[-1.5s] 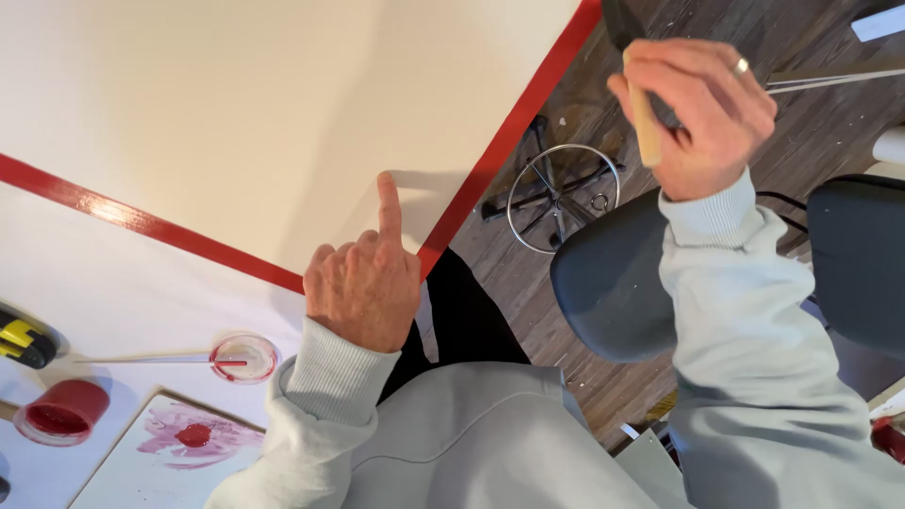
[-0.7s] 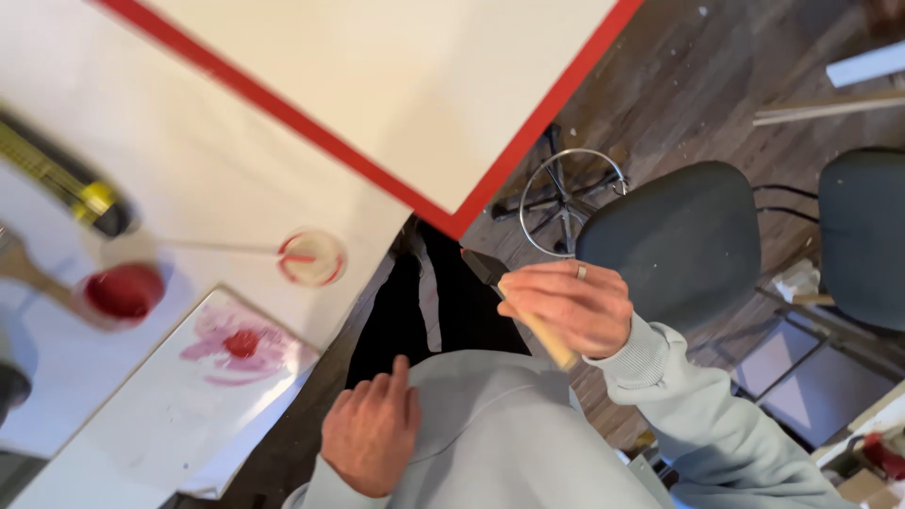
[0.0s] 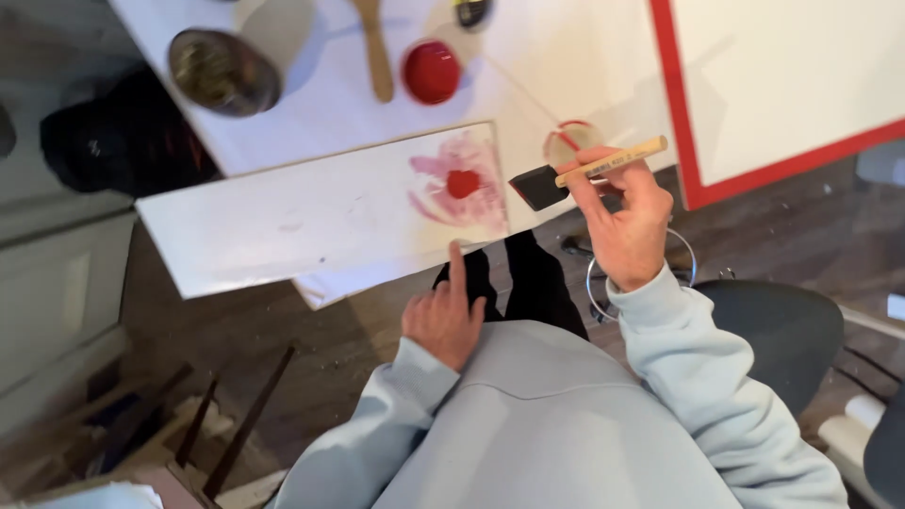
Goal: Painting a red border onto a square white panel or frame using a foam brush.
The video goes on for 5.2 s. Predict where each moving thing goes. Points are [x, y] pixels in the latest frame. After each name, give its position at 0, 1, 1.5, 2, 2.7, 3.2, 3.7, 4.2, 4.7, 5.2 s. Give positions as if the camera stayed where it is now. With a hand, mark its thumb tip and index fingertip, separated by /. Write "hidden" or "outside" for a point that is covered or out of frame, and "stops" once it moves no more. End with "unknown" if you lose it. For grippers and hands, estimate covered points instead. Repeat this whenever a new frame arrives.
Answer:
black foam brush with wooden handle: [583, 171] [489, 162] [503, 156] [881, 186] outside outside outside outside outside outside
left hand: [481, 300]/[453, 243] [479, 298]/[449, 242] [475, 295]/[444, 240] [542, 220]/[550, 172] [720, 73]/[763, 42] [729, 66]/[767, 39] stops
right hand: [564, 170]/[575, 161] [471, 165]/[484, 149] [490, 161]/[500, 143] [878, 194]/[892, 175] outside outside outside outside outside outside

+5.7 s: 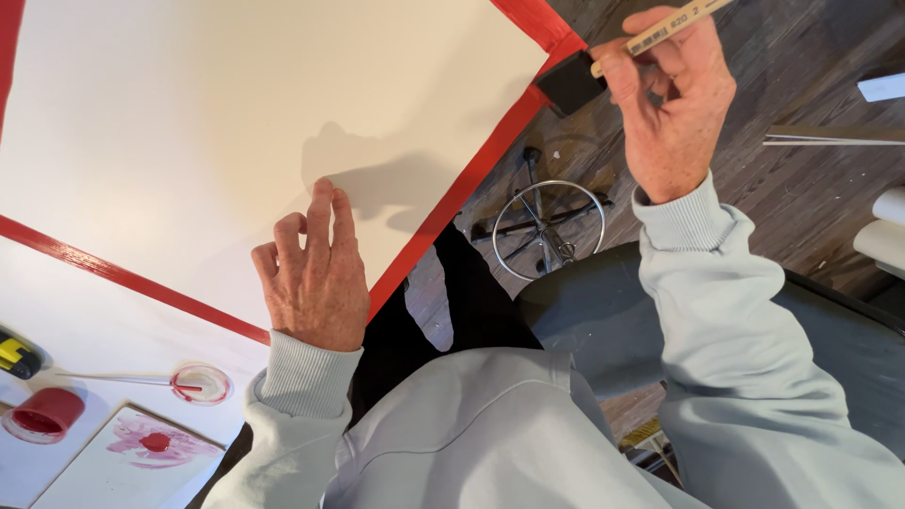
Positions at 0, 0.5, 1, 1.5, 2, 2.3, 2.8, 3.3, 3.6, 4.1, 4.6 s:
black foam brush with wooden handle: [628, 49] [652, 22] [676, 72] [731, 47] [705, 20] [707, 18] [641, 113] [606, 134] [610, 123] [634, 91] [580, 141]
left hand: [324, 245]/[334, 194] [324, 243]/[334, 196] [330, 241]/[337, 193] [350, 229]/[354, 182] [354, 227]/[356, 180] [352, 228]/[355, 184] [355, 227]/[356, 183] [360, 221]/[361, 177] [363, 221]/[364, 177] [373, 221]/[370, 170] [368, 218]/[369, 168]
right hand: [603, 56]/[636, 24] [636, 22]/outside [648, 75]/[667, 57] [714, 51]/[738, 28] [721, 4]/outside [726, 3]/outside [624, 105]/[638, 101] [599, 134]/[598, 131] [601, 124]/[596, 126] [618, 86]/[626, 76] [566, 143]/[567, 133]

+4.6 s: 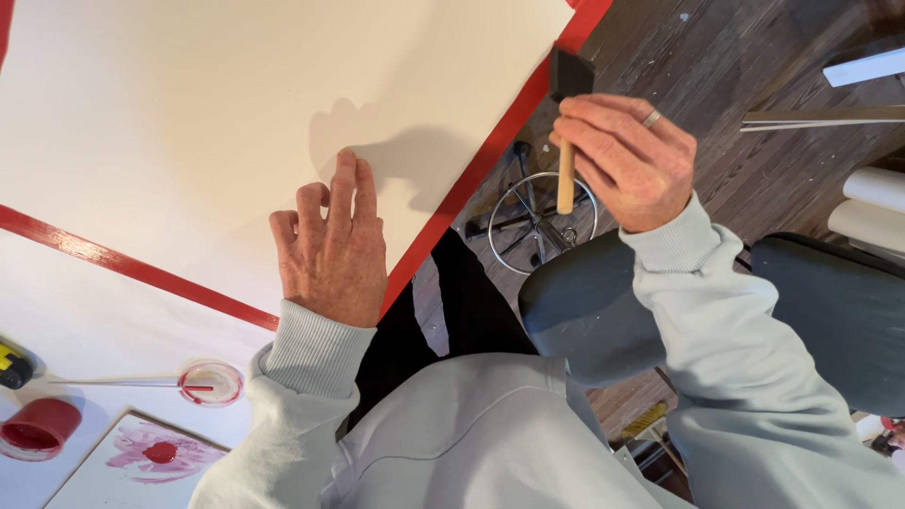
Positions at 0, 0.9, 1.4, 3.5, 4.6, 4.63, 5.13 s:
black foam brush with wooden handle: [568, 127] [661, 181] [566, 189] outside [604, 243] [600, 246] [565, 246]
square white panel with red border: [283, 113] [283, 113] [283, 113] [310, 212] [335, 137] [335, 135] [323, 112]
left hand: [356, 215]/[354, 163] [337, 288]/[330, 236] [375, 423]/[371, 395] [156, 455]/[210, 383] outside outside outside
right hand: [555, 130]/[555, 119] [627, 192]/[635, 174] [555, 189]/[561, 190] outside [627, 225]/[597, 239] [622, 229]/[592, 238] [585, 226]/[557, 228]

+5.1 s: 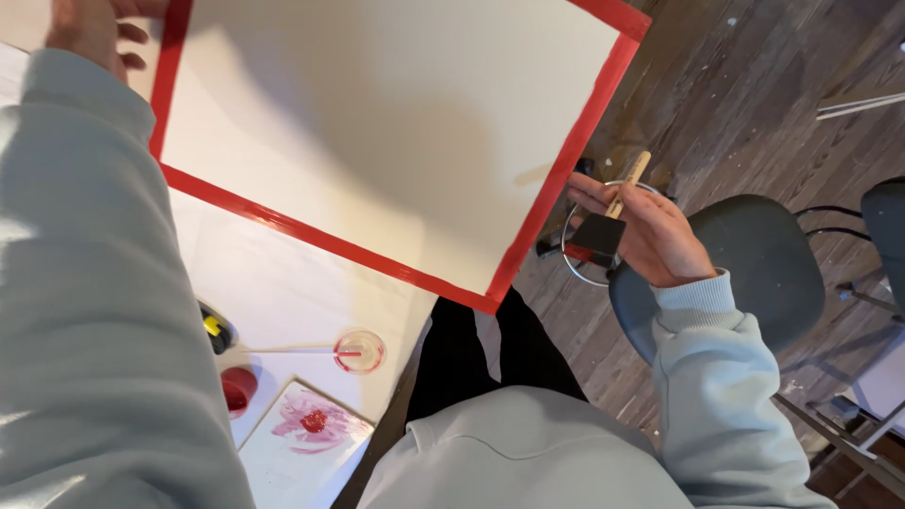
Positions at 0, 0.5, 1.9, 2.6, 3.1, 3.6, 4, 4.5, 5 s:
black foam brush with wooden handle: [612, 211] [631, 184] [275, 426] [275, 430] [294, 425] [540, 302] [521, 242] [510, 232] [511, 233]
square white panel with red border: [396, 113] [434, 219] stops
left hand: outside [235, 271]/[189, 237] [365, 482]/[323, 468] [360, 484]/[322, 471] [372, 474]/[342, 466] [363, 419]/[350, 400] [396, 233]/[412, 209] [402, 219]/[416, 192] [402, 221]/[417, 191]
right hand: [631, 190]/[603, 194] [652, 162]/[630, 166] [276, 431]/[270, 424] [272, 438]/[271, 427] [288, 435]/[289, 421] [527, 305]/[527, 298] [513, 250]/[513, 236] [503, 242]/[502, 228] [503, 240]/[504, 226]

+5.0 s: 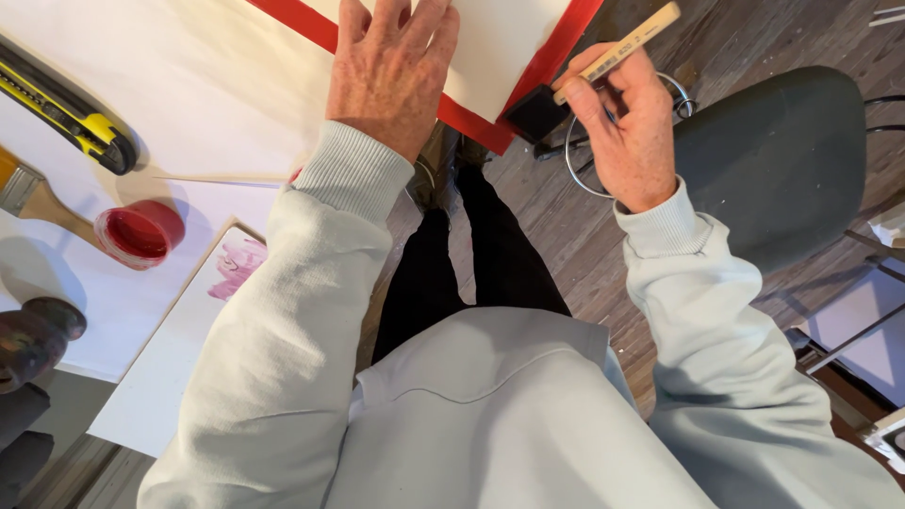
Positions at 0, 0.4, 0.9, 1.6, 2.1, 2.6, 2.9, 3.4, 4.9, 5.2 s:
black foam brush with wooden handle: [585, 78] [577, 83] [577, 83] [578, 97] [579, 96] [577, 94] [600, 94] [579, 119] [604, 135] [555, 173]
left hand: [416, 57]/[442, 4] [417, 57]/[440, 10] [416, 54]/[439, 11] [416, 55]/[439, 16] [417, 56]/[436, 20] stops
right hand: [571, 89]/[576, 66] [562, 96]/[566, 76] [562, 94]/[564, 77] [564, 106]/[568, 88] [563, 106]/[568, 89] [560, 107]/[565, 89] [577, 106]/[584, 87] [561, 130]/[569, 110] [588, 125]/[592, 127] [563, 179]/[551, 169]

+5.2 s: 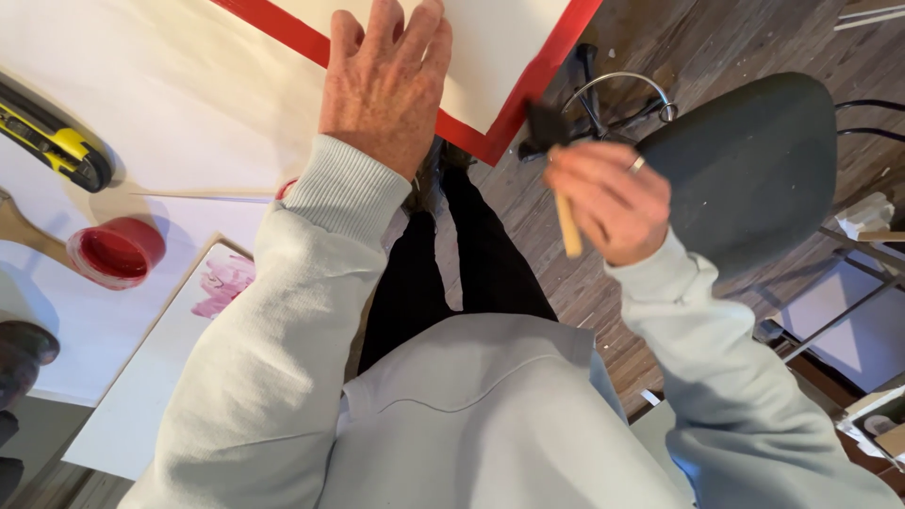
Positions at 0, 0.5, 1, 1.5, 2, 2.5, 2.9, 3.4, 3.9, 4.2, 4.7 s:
black foam brush with wooden handle: [556, 173] [569, 225] [596, 221] [582, 228] [553, 228] [528, 263] [607, 167] [573, 238] [576, 178] [365, 283] [290, 309]
left hand: [407, 66]/[430, 23] [424, 86]/[434, 56] [457, 337]/[472, 332] [462, 342]/[473, 328] [461, 342]/[473, 327] [466, 343]/[475, 326] [465, 349]/[469, 326] [466, 351]/[469, 328] [441, 360]/[437, 338] [395, 362]/[353, 341] [398, 344]/[348, 324]
right hand: [564, 178]/[553, 169] [555, 200]/[555, 190] [574, 208]/[572, 205] [566, 211]/[568, 209] [547, 231]/[545, 231] [529, 258]/[527, 257] [587, 170]/[591, 173] [567, 231]/[566, 235] [573, 189]/[572, 168] [356, 294]/[358, 273] [293, 318]/[282, 304]

